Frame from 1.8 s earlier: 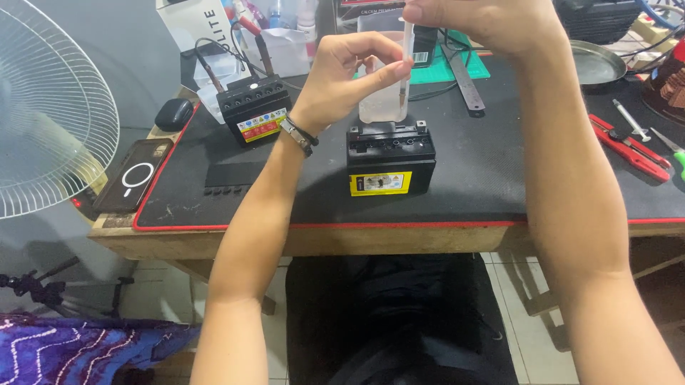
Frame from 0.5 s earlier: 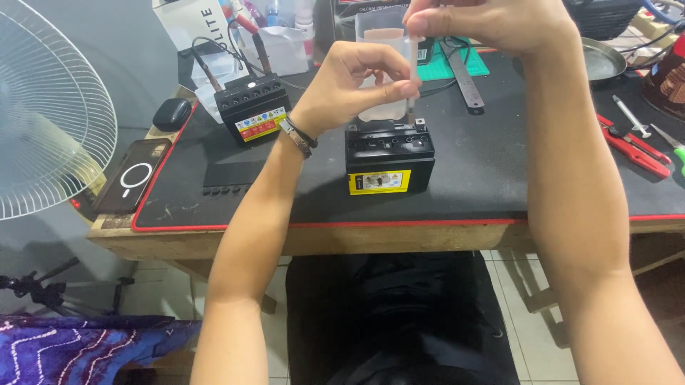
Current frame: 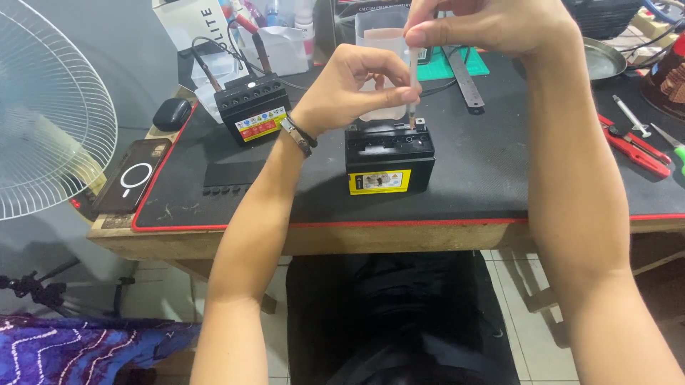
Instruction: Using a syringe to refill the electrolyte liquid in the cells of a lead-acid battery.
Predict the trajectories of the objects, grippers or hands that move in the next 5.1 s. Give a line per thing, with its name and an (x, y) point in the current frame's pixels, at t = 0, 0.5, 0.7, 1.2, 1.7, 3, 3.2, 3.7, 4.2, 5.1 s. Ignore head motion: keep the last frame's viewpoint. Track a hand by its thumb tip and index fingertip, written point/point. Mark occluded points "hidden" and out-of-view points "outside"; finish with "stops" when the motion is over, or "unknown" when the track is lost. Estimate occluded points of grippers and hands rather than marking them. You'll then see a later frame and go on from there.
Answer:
clear plastic syringe: (413, 93) (412, 101) (410, 103) stops
left hand: (417, 93)/(410, 96) (415, 104)/(409, 107) (414, 106)/(407, 112) (414, 106)/(410, 112) (415, 105)/(410, 105) (415, 106)/(409, 107) (416, 107)/(411, 104) (418, 109)/(415, 106) (423, 109)/(421, 107) (417, 104)/(403, 104)
right hand: (409, 38)/(411, 39) (409, 55)/(412, 47) (409, 60)/(414, 50) (410, 61)/(414, 52) (412, 62)/(410, 54) (412, 71)/(410, 58) (413, 75)/(414, 60) (417, 82)/(417, 67) stops

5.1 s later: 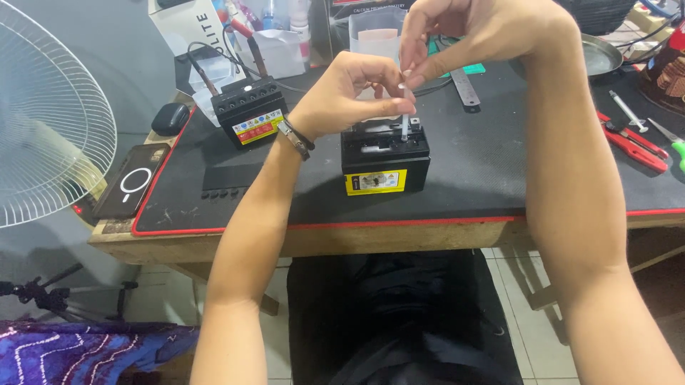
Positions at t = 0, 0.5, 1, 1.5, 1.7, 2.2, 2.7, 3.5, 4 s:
right hand: (414, 86)/(410, 69) (412, 83)/(408, 68) (408, 82)/(407, 67) (408, 83)/(409, 67) (407, 83)/(409, 67) (407, 84)/(409, 66) (406, 81)/(410, 64) (405, 72)/(414, 60) (407, 68)/(413, 59)

